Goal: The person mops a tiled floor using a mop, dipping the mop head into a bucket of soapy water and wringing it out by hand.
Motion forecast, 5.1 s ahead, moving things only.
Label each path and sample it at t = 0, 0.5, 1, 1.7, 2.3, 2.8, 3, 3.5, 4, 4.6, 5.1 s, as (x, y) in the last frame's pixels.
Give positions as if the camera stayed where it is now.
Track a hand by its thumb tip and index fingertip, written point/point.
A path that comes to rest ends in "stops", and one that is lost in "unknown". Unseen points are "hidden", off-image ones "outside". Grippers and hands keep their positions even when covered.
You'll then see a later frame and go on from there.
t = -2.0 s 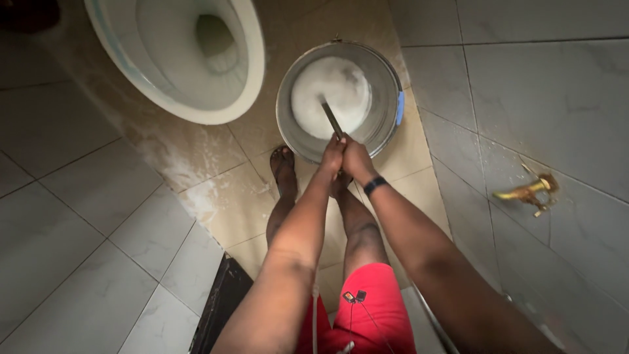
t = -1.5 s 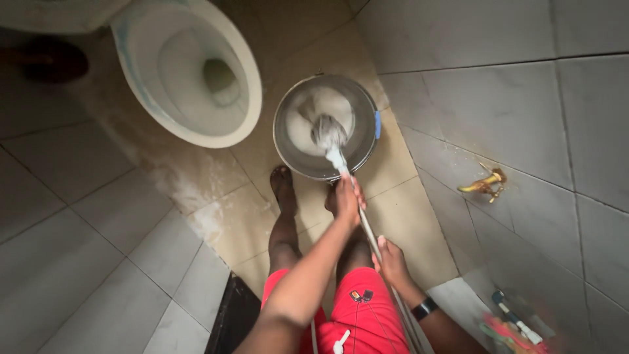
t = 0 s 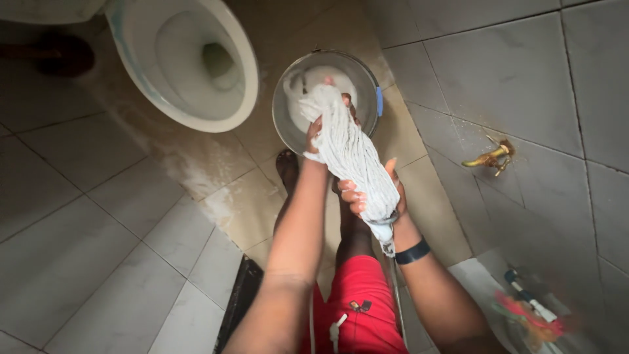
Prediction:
string mop with metal handle: (356, 162) (346, 158) (348, 160) (364, 176) (370, 185) (353, 166) (347, 193) (333, 189) (354, 164) (381, 206) (360, 193)
left hand: (325, 106)/(330, 80) (356, 110)/(348, 100) (359, 120)/(351, 99) (335, 141)/(382, 107) (371, 138)/(374, 122) (368, 123)/(366, 107) (367, 123)/(367, 105) (357, 118)/(353, 101) (346, 134)/(352, 104) (350, 175)/(370, 162) (369, 150)/(365, 140)
right hand: (392, 161)/(343, 165) (353, 167)/(331, 169) (350, 169)/(334, 176) (385, 194)/(339, 192) (405, 209)/(351, 206) (349, 181)/(337, 180) (338, 172)/(332, 175) (328, 160)/(331, 151) (360, 177)/(334, 185) (425, 203)/(355, 213) (375, 208)/(348, 213)

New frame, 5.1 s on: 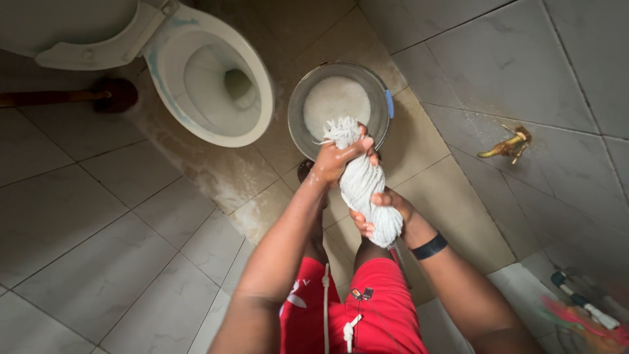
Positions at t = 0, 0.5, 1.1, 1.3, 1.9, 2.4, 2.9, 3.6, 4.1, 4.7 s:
string mop with metal handle: (364, 185) (352, 194) (344, 190) (345, 187) (353, 128) (339, 130) (326, 157) (282, 227) (294, 328) outside
left hand: (368, 142)/(364, 134) (376, 119)/(366, 118) (366, 111)/(354, 114) (366, 110)/(359, 109) (334, 178)/(357, 173) (315, 131)/(346, 139) (342, 176)/(337, 165) (346, 311)/(341, 292) (296, 283)/(292, 277) (277, 279)/(271, 270)
right hand: (378, 197)/(354, 205) (341, 172)/(337, 173) (336, 161)/(335, 158) (338, 163)/(343, 156) (343, 143)/(351, 136) (366, 206)/(378, 190) (377, 267)/(389, 274) (356, 329)/(368, 327) outside outside

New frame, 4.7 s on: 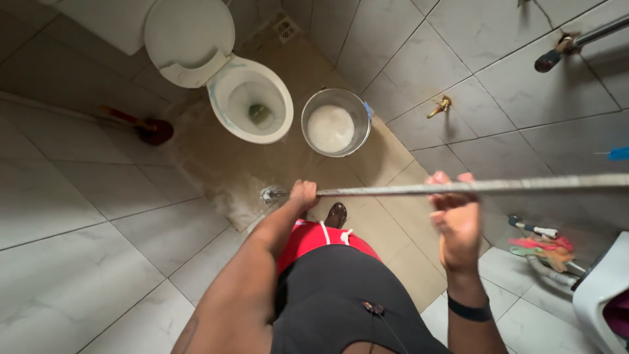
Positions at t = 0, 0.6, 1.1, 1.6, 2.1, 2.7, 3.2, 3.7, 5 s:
string mop with metal handle: (329, 193) (365, 199) (383, 202) (419, 234) (473, 241) (511, 268) (531, 270) (508, 260) (521, 335)
left hand: (317, 196)/(311, 194) (360, 189)/(350, 196) (376, 198)/(365, 201) (406, 230)/(400, 226) (446, 232)/(437, 226) (465, 261)/(461, 253) (475, 266)/(479, 269) (450, 230)/(447, 232) (461, 296)/(469, 296)
right hand: (439, 212)/(448, 193) (531, 263)/(487, 250) (542, 253)/(529, 255) outside (568, 343)/(578, 333) outside/(624, 346) outside outside outside

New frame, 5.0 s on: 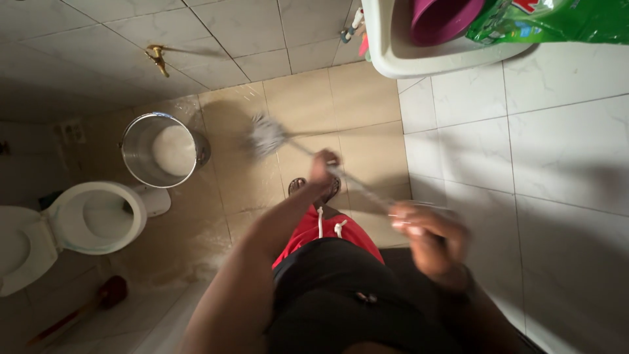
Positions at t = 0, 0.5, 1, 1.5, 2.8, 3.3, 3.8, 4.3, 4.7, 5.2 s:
string mop with metal handle: (340, 174) (369, 191) (306, 170) (460, 157) (451, 138) (389, 131) (328, 147) (427, 152) (344, 145) (349, 147)
left hand: (333, 169)/(335, 162) (373, 183)/(367, 183) (298, 155)/(292, 162) (444, 148)/(433, 151) (438, 135)/(426, 134) (381, 126)/(371, 127) (321, 133)/(315, 135) (421, 150)/(413, 147) (338, 137)/(329, 136) (344, 136)/(341, 133)
right hand: (416, 223)/(405, 222) (459, 295)/(441, 271) (374, 207)/(377, 206) (593, 218)/(562, 224) (519, 190)/(524, 199) (501, 174)/(481, 174) (392, 184)/(395, 182) (509, 206)/(502, 207) (428, 175)/(413, 172) (413, 197)/(417, 197)

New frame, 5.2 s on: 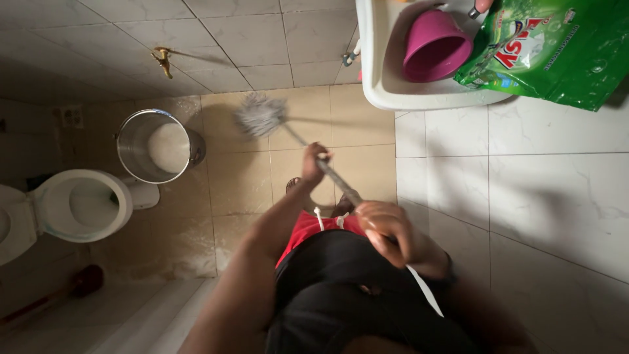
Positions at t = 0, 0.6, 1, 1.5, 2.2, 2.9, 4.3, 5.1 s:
string mop with metal handle: (328, 170) (384, 171) (302, 169) (388, 160) (372, 178) (415, 189) (436, 186) (432, 224)
left hand: (330, 156)/(327, 153) (382, 163)/(377, 162) (295, 156)/(290, 161) (369, 139)/(370, 140) (357, 163)/(352, 166) (394, 172)/(388, 176) (410, 167)/(405, 172) (427, 245)/(420, 244)
right hand: (370, 230)/(373, 231) (446, 243)/(448, 244) (346, 214)/(357, 212) (443, 217)/(450, 222) (440, 242)/(440, 241) (494, 265)/(516, 267) (547, 236)/(543, 250) (507, 351)/outside

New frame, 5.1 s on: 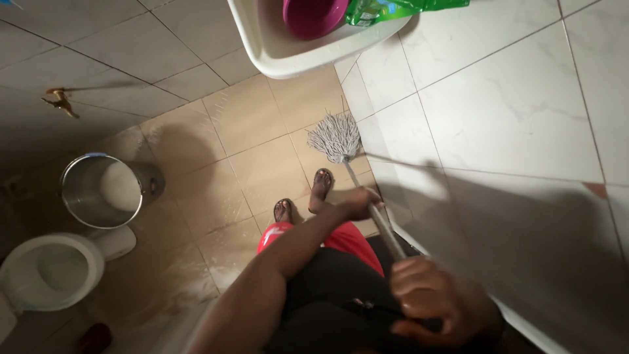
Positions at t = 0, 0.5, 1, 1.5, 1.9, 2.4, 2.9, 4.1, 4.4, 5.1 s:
string mop with metal handle: (357, 183) (318, 199) (284, 247) (363, 227) (397, 224) (278, 210) (326, 220) (324, 196) (371, 188) (182, 214)
left hand: (379, 203)/(373, 205) (333, 176)/(325, 175) (298, 225)/(293, 229) (371, 199)/(360, 203) (402, 204)/(393, 207) (274, 179)/(276, 180) (331, 197)/(328, 194) (315, 171)/(311, 174) (373, 164)/(366, 169) (215, 186)/(216, 190)
right hand: (407, 302)/(437, 304) (310, 296)/(326, 306) (346, 350)/(355, 349) outside outside/(475, 334) (332, 302)/(316, 286) (403, 335)/(393, 336) (424, 261)/(416, 265) (464, 294)/(454, 285) (144, 293)/(159, 282)

